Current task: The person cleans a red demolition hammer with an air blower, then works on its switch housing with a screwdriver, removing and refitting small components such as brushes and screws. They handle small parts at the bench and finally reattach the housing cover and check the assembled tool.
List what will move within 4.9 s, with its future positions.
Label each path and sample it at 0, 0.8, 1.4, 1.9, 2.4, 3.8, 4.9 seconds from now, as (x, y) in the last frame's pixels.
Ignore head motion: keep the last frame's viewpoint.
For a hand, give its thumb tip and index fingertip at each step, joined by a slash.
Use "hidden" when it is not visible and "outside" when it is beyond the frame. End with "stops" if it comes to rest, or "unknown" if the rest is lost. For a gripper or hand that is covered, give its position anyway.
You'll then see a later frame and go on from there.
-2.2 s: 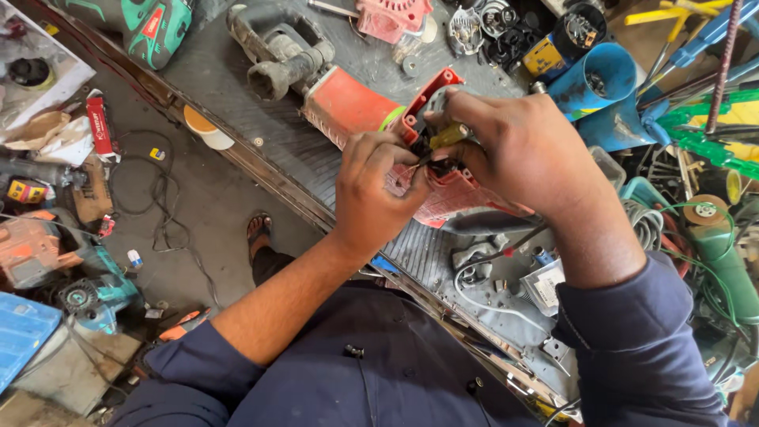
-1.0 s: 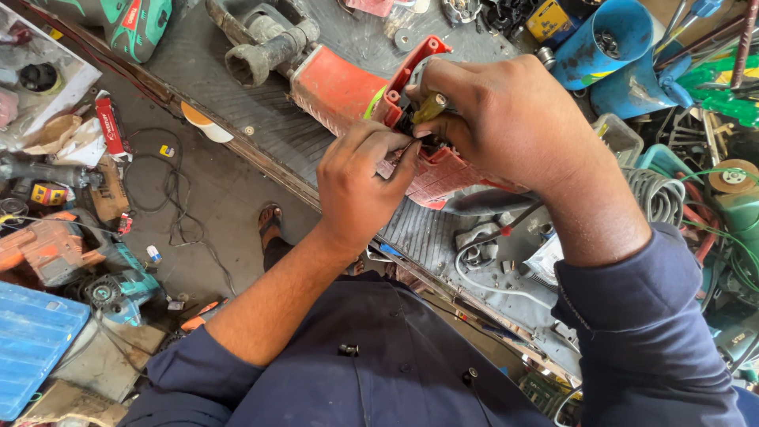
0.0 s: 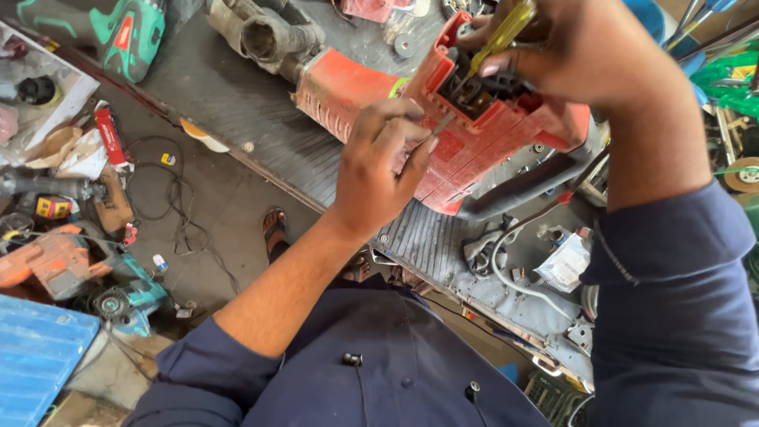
red demolition hammer: (397, 107) (397, 91) (402, 106) (413, 115) (404, 103) (393, 108) (389, 112)
yellow-handled screwdriver: (498, 42) (498, 16) (517, 4) (534, 10) outside (463, 55) (462, 46)
small dark carbon brush: (441, 125) (412, 120) (425, 122) (429, 119) (419, 105) (453, 104) (455, 96)
left hand: (427, 143)/(419, 137) (411, 127)/(394, 128) (423, 132)/(407, 132) (426, 124)/(412, 129) (418, 113)/(403, 107) (454, 120)/(453, 103) (457, 108)/(449, 101)
right hand: (500, 65)/(495, 33) (496, 12)/(497, 5) (499, 21)/(500, 9) (506, 25)/(506, 19) (497, 2)/outside (453, 88)/(462, 37) (450, 79)/(459, 48)

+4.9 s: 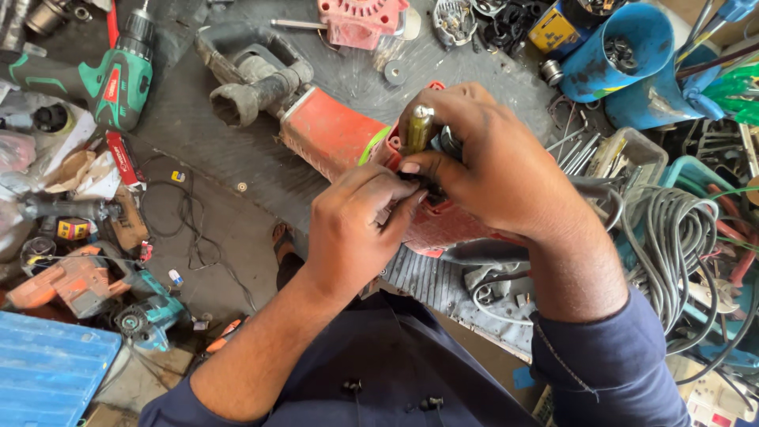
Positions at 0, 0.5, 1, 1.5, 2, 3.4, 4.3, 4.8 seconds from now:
yellow-handled screwdriver: (416, 133) (424, 121) (414, 136) (410, 143) (408, 145) (302, 220) hidden hidden
small dark carbon brush: (415, 180) (419, 182) hidden hidden hidden (120, 306) outside outside
left hand: (419, 192)/(408, 188) (423, 185)/(411, 184) (419, 191)/(408, 182) (415, 200)/(402, 199) (416, 199)/(400, 200) (83, 317)/(85, 306) outside outside
right hand: (406, 168)/(414, 134) (411, 161)/(417, 129) (406, 171)/(413, 135) (402, 179)/(409, 144) (402, 179)/(406, 141) (292, 237)/(289, 183) outside outside

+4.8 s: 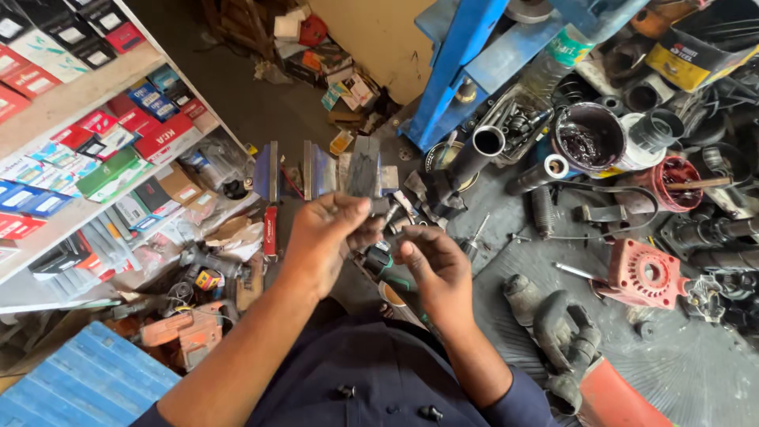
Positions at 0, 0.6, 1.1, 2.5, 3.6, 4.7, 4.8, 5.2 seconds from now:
small dark carbon brush: (377, 206) (326, 211) (335, 160) hidden hidden (273, 97) (252, 84) (299, 128)
gray sandpaper strip: (364, 168) (364, 168) (364, 168) (359, 176) (361, 174) (380, 166) (375, 190) (357, 174)
left hand: (363, 207)/(366, 208) (300, 215)/(305, 205) (318, 157)/(317, 157) (350, 163)/(354, 157) (349, 164)/(355, 159) (263, 108)/(268, 99) (242, 98)/(245, 89) (297, 136)/(300, 125)
right hand: (402, 248)/(401, 231) (335, 223)/(341, 207) (364, 186)/(370, 168) (365, 180)/(369, 168) (364, 176)/(370, 171) (372, 168)/(375, 185) (369, 171)/(375, 189) (357, 189)/(372, 205)

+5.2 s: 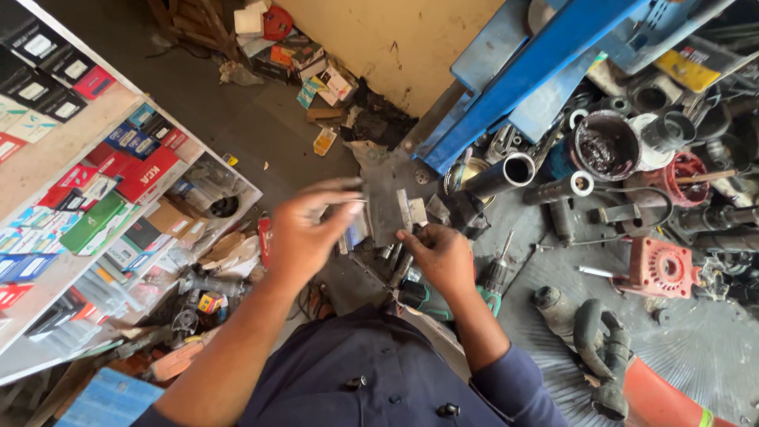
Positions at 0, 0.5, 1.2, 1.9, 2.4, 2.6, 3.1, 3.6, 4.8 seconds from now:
small dark carbon brush: (356, 199) (395, 216) (397, 221) hidden hidden hidden hidden hidden (470, 286)
gray sandpaper strip: (382, 204) (400, 201) (400, 196) (404, 205) (403, 204) (404, 204) (407, 204) (405, 204) (452, 235)
left hand: (355, 208)/(356, 197) (386, 227)/(391, 216) (395, 225)/(393, 216) (391, 231)/(394, 223) (402, 225)/(399, 219) (403, 231)/(401, 225) (403, 224)/(401, 220) (405, 227)/(406, 221) (452, 298)/(455, 287)
right hand: (403, 237)/(419, 250) (408, 242)/(405, 210) (405, 243)/(404, 208) (407, 241)/(407, 200) (403, 243)/(407, 198) (404, 244)/(407, 197) (405, 242)/(409, 197) (405, 243)/(408, 197) (496, 285)/(479, 257)

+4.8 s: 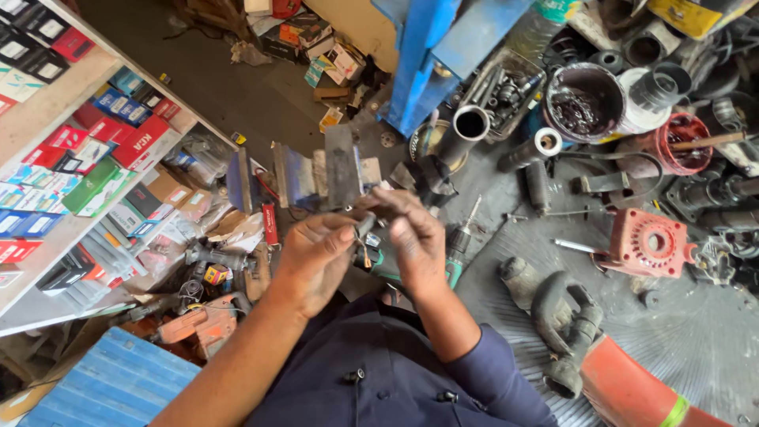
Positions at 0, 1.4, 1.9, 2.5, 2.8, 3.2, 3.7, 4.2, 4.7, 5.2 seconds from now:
small dark carbon brush: (365, 223) outside outside outside outside hidden hidden hidden hidden hidden
left hand: (344, 234)/(353, 226) outside outside outside outside outside outside outside outside outside
right hand: (390, 222)/(377, 193) outside outside outside outside outside outside outside outside outside

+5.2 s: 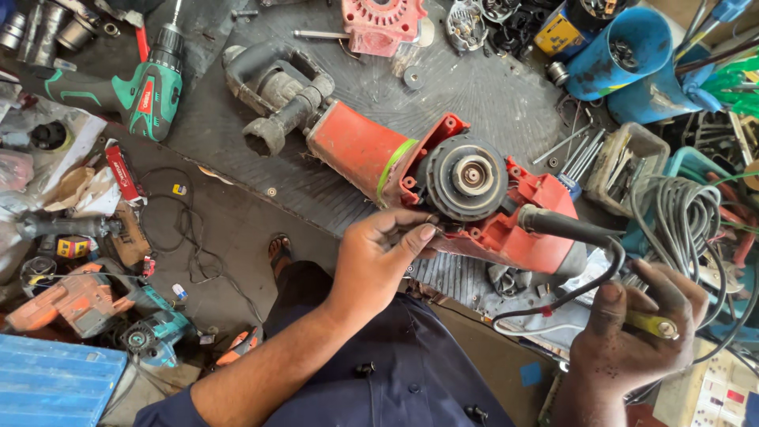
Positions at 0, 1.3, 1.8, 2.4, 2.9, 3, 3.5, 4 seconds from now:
yellow-handled screwdriver: (640, 321) (595, 293) (595, 291) (588, 292) (603, 316) (632, 361) (436, 321) (408, 300)
left hand: (427, 231)/(433, 221) (429, 228)/(430, 213) (438, 231)/(433, 219) (434, 227)/(436, 223) (423, 239)/(444, 225) (422, 233)/(439, 220) (406, 232)/(420, 231) (403, 250)/(452, 150)
right hand: (607, 291)/(636, 276) (570, 249)/(572, 233) (572, 249)/(575, 237) (568, 250)/(572, 237) (600, 308)/(617, 288) (611, 351)/(625, 324) (435, 336)/(449, 334) (398, 289)/(418, 282)

